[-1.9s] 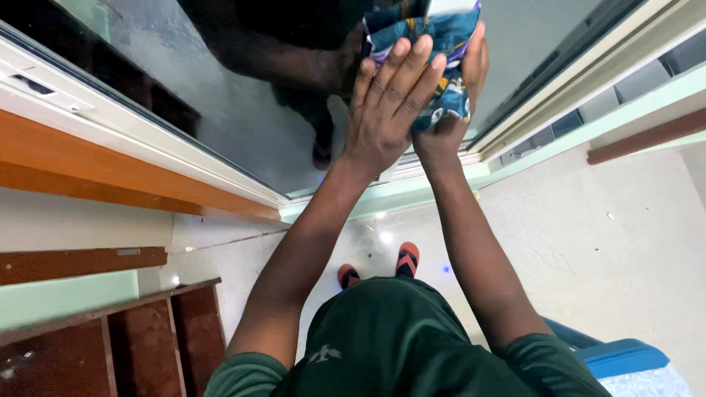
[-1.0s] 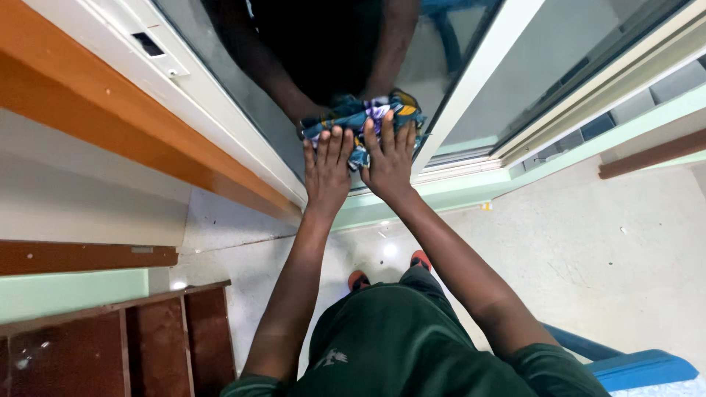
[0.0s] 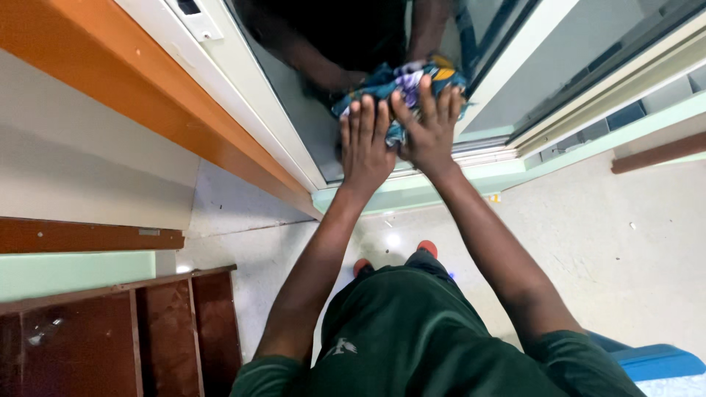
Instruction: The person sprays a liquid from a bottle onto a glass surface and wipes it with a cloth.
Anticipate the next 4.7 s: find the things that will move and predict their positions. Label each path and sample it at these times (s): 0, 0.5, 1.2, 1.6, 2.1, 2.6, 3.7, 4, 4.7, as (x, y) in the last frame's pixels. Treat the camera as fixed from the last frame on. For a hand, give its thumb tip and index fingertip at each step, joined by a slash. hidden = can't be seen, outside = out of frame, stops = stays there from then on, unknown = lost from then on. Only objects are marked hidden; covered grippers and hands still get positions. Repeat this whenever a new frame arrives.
teal patterned cloth: (402, 94) (414, 144) (463, 101) (456, 129) (521, 74) (610, 11) (584, 65) (575, 78) (534, 113)
left hand: (391, 136)/(382, 102) (393, 168)/(410, 145) (440, 127)/(471, 102) (437, 155)/(461, 127) (483, 119)/(517, 92) (551, 55)/(605, 14) (559, 98)/(591, 66) (551, 112)/(586, 78) (518, 143)/(540, 113)
right hand: (405, 117)/(396, 95) (414, 172)/(416, 145) (451, 116)/(479, 97) (457, 144)/(470, 119) (508, 88)/(525, 62) (591, 29)/outside (573, 92)/(608, 60) (571, 107)/(595, 71) (526, 143)/(545, 110)

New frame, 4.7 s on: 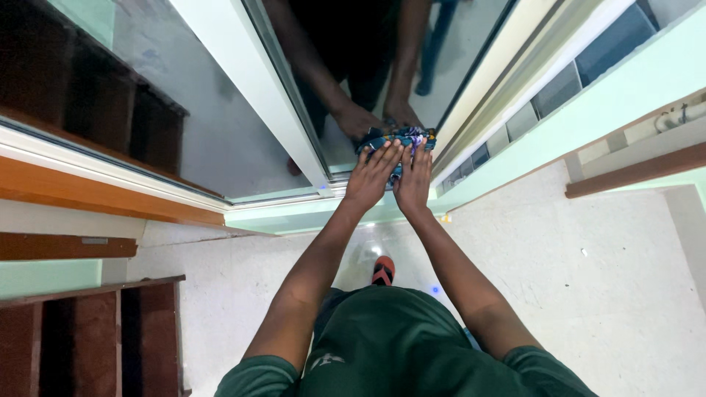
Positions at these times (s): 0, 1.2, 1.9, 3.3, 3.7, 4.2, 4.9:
teal patterned cloth: (399, 146) (402, 142) (361, 161) (321, 50) (303, 159) (182, 75) (74, 79)
left hand: (386, 174)/(400, 147) (406, 171)/(416, 142) (356, 184)/(368, 160) (318, 105)/(322, 69) (289, 182)/(303, 159) (187, 133)/(177, 101) (126, 137)/(75, 99)
right hand: (400, 174)/(409, 144) (426, 166)/(425, 138) (370, 167)/(372, 160) (306, 92)/(335, 34) (292, 166)/(300, 140) (213, 117)/(211, 78) (89, 128)/(68, 85)

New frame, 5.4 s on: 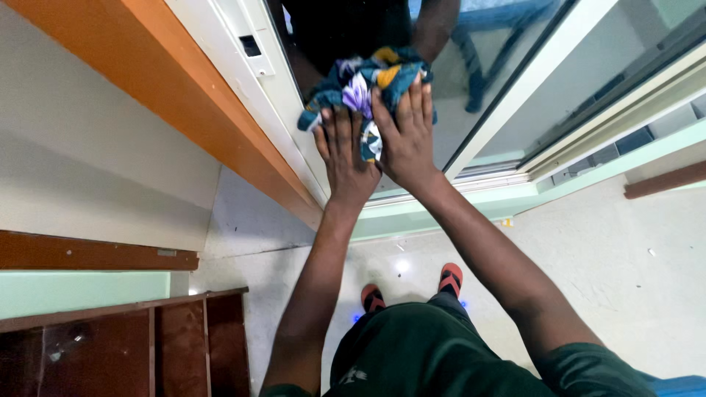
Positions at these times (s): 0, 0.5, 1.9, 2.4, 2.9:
teal patterned cloth: (364, 94) (358, 103) (339, 181) (370, 110) (502, 71)
left hand: (375, 141)/(354, 110) (370, 138)/(353, 113) (349, 207)/(334, 183) (377, 155)/(367, 127) (471, 126)/(496, 91)
right hand: (379, 123)/(376, 92) (366, 132)/(359, 100) (350, 200)/(332, 180) (377, 141)/(382, 115) (480, 104)/(528, 72)

